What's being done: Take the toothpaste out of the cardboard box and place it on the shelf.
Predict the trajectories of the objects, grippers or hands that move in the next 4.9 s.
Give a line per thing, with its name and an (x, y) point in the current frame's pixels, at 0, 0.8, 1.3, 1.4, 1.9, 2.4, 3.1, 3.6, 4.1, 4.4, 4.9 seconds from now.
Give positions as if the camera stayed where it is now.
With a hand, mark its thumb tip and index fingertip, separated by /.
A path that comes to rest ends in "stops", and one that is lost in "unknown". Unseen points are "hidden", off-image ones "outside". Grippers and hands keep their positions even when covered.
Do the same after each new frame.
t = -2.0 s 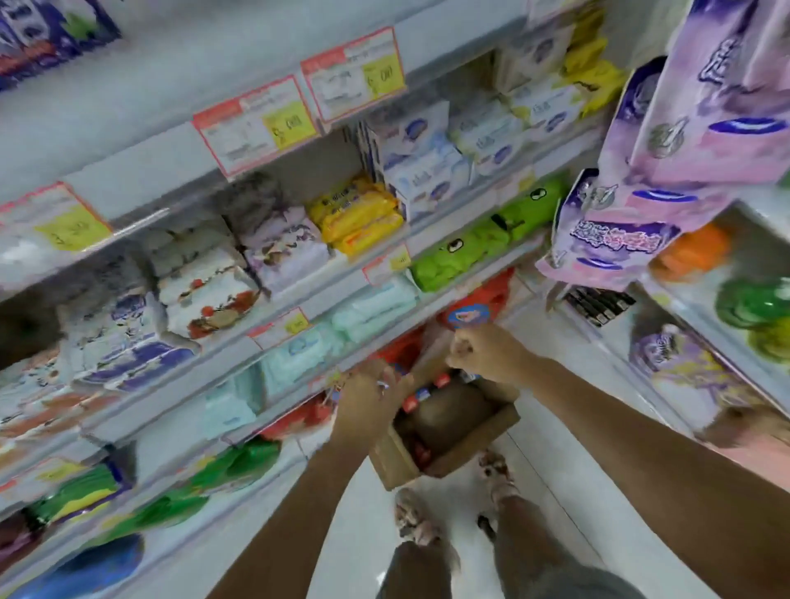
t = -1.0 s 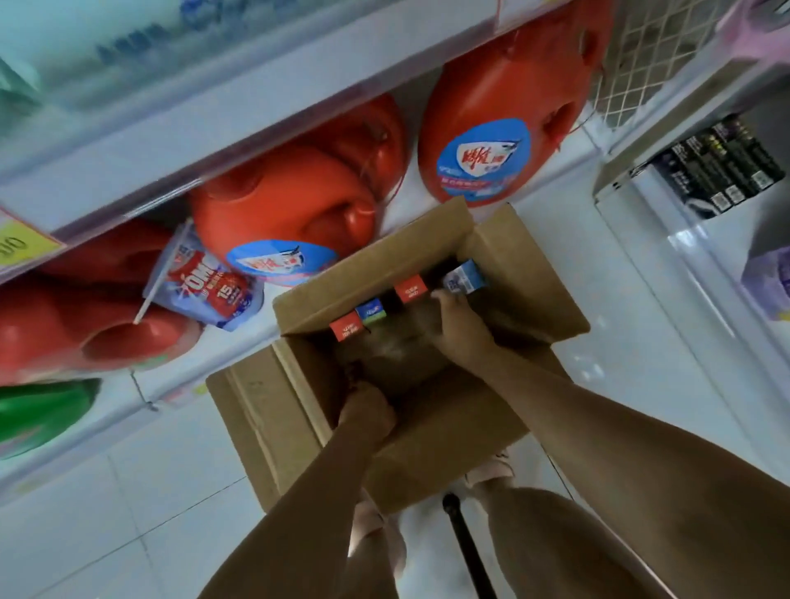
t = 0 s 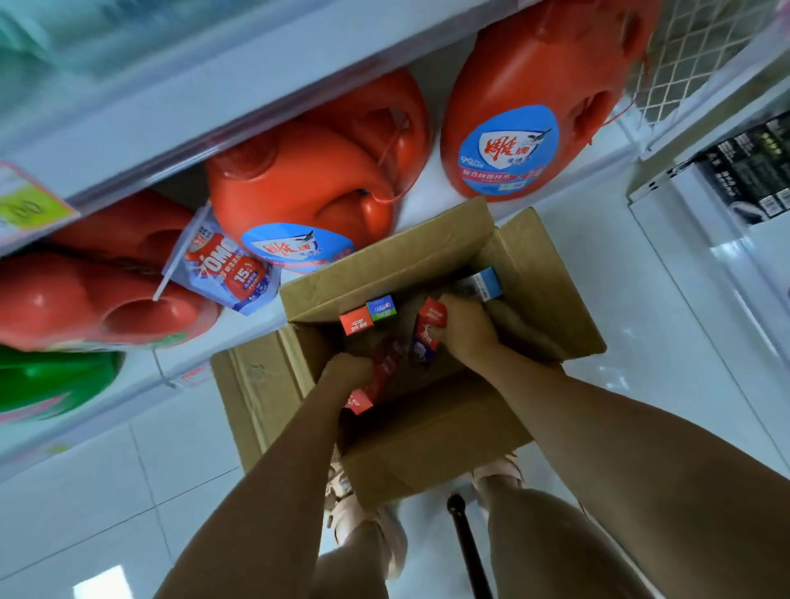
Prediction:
red and blue Zhonghua toothpaste box: (428, 329) (778, 544) hidden hidden hidden hidden hidden hidden hidden hidden hidden
right hand: (425, 323)/(435, 304) outside/(744, 158) unknown

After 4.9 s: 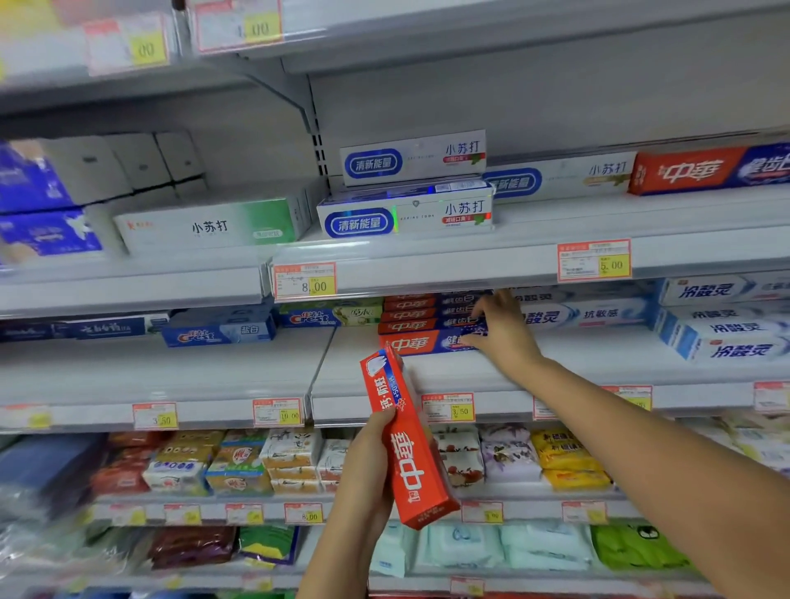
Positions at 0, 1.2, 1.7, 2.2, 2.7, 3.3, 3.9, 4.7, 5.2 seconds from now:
red Zhonghua toothpaste box: (409, 436) outside outside outside outside outside outside outside outside
left hand: (398, 409)/(410, 420) outside outside outside outside outside outside outside outside
right hand: (464, 338)/(480, 318) outside outside outside outside outside outside outside outside

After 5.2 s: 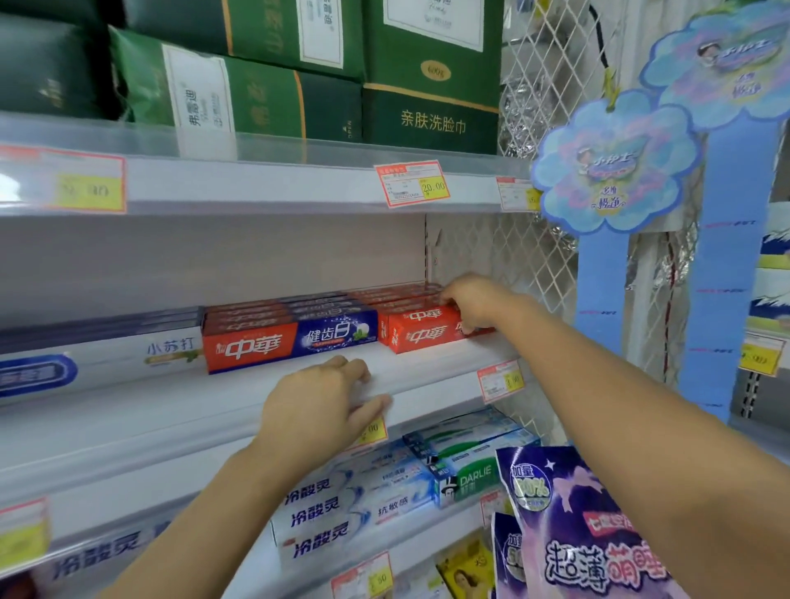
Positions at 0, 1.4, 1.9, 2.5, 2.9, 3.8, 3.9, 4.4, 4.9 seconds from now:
left hand: (393, 387)/(372, 365) (383, 376)/(358, 372) outside outside outside outside outside outside outside
right hand: (462, 323)/(439, 302) (379, 320)/(399, 319) outside outside outside outside outside outside outside

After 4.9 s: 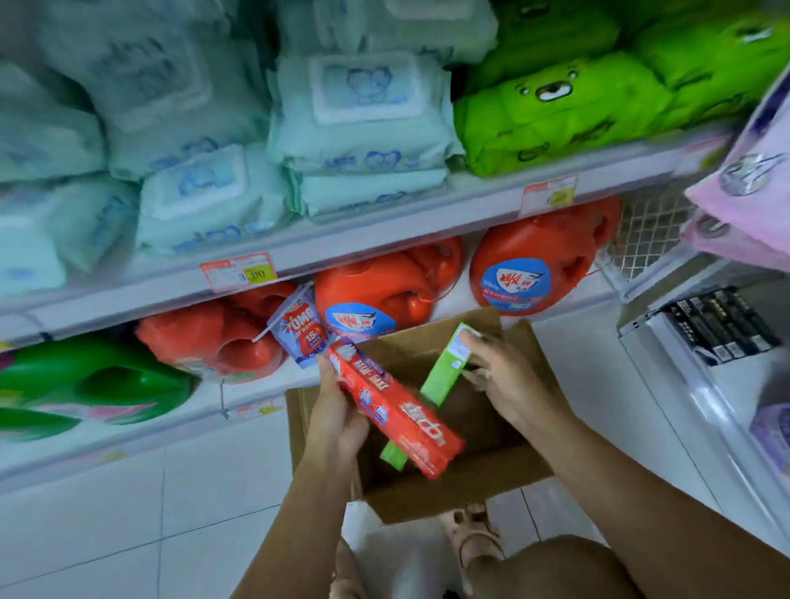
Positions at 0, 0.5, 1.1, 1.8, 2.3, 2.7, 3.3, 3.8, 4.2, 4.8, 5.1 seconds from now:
red Zhonghua toothpaste box: (393, 408) (334, 499) hidden hidden hidden hidden hidden hidden hidden hidden hidden
blue and green Crest toothpaste box: (433, 390) (490, 451) outside hidden hidden hidden hidden hidden hidden hidden hidden
left hand: (328, 352)/(360, 348) (278, 384)/(327, 392) unknown
right hand: (455, 334)/(453, 337) (496, 316)/(480, 332) (683, 303)/(473, 366) unknown

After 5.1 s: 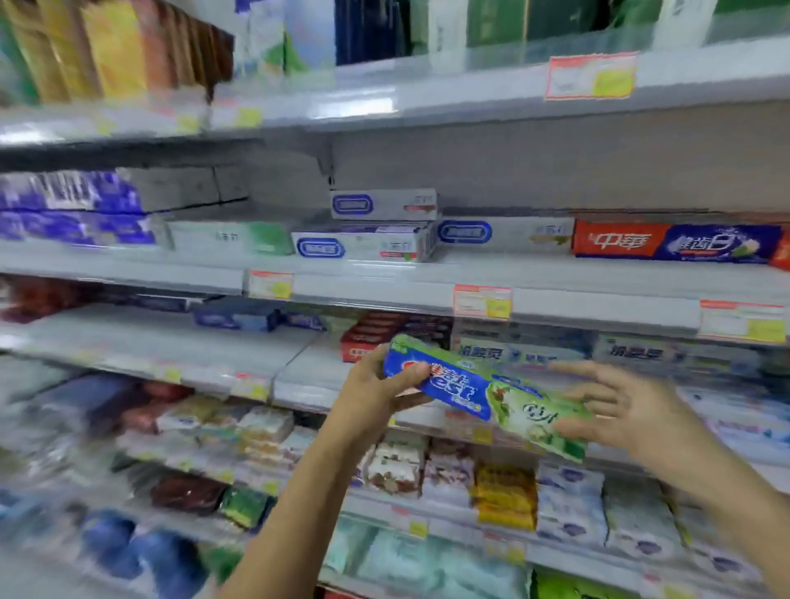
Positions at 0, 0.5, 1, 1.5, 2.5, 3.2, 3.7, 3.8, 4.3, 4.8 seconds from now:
blue and green Crest toothpaste box: (486, 396) (252, 340) (261, 320) (253, 324) hidden hidden hidden hidden hidden hidden
left hand: (432, 370)/(425, 364) (261, 356)/(240, 337) (240, 362)/(242, 353) (240, 375)/(242, 351) outside outside outside outside outside outside
right hand: (559, 446)/(541, 378) (306, 355)/(319, 332) (301, 325)/(316, 316) (313, 304)/(314, 308) outside outside outside outside outside outside

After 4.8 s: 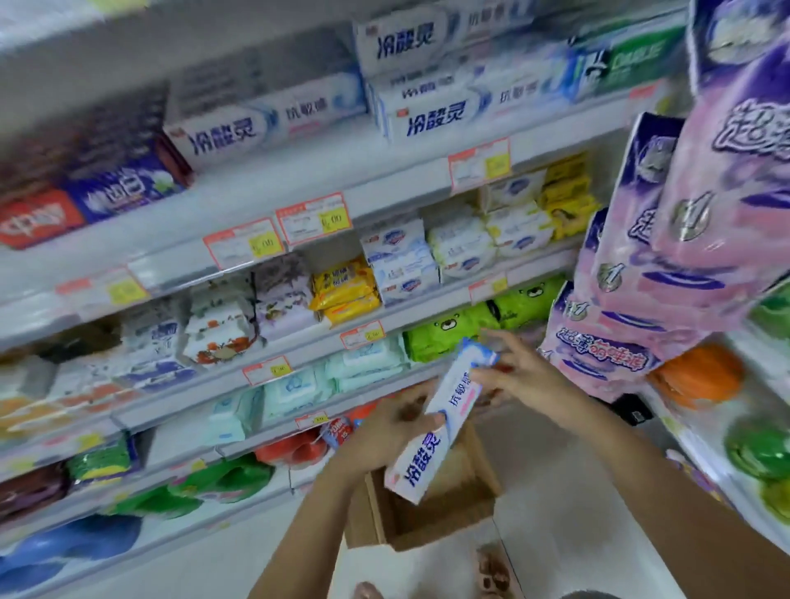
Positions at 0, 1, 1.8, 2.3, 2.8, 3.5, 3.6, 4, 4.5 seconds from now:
white and blue Lengsuanling toothpaste box: (442, 420) outside (461, 51) (453, 54) (451, 52) (456, 59) (455, 59) (453, 56) (454, 47)
left hand: (443, 419)/(452, 392) outside (410, 85)/(377, 57) (393, 61)/(369, 28) (398, 58)/(383, 19) (401, 77)/(388, 75) (401, 76)/(389, 77) (398, 77)/(389, 88) (364, 98)/(350, 81)
right hand: (469, 377)/(472, 338) outside (553, 21)/outside (533, 29)/outside (528, 30)/outside (530, 41)/outside (531, 42)/outside (535, 24)/outside (516, 42)/outside

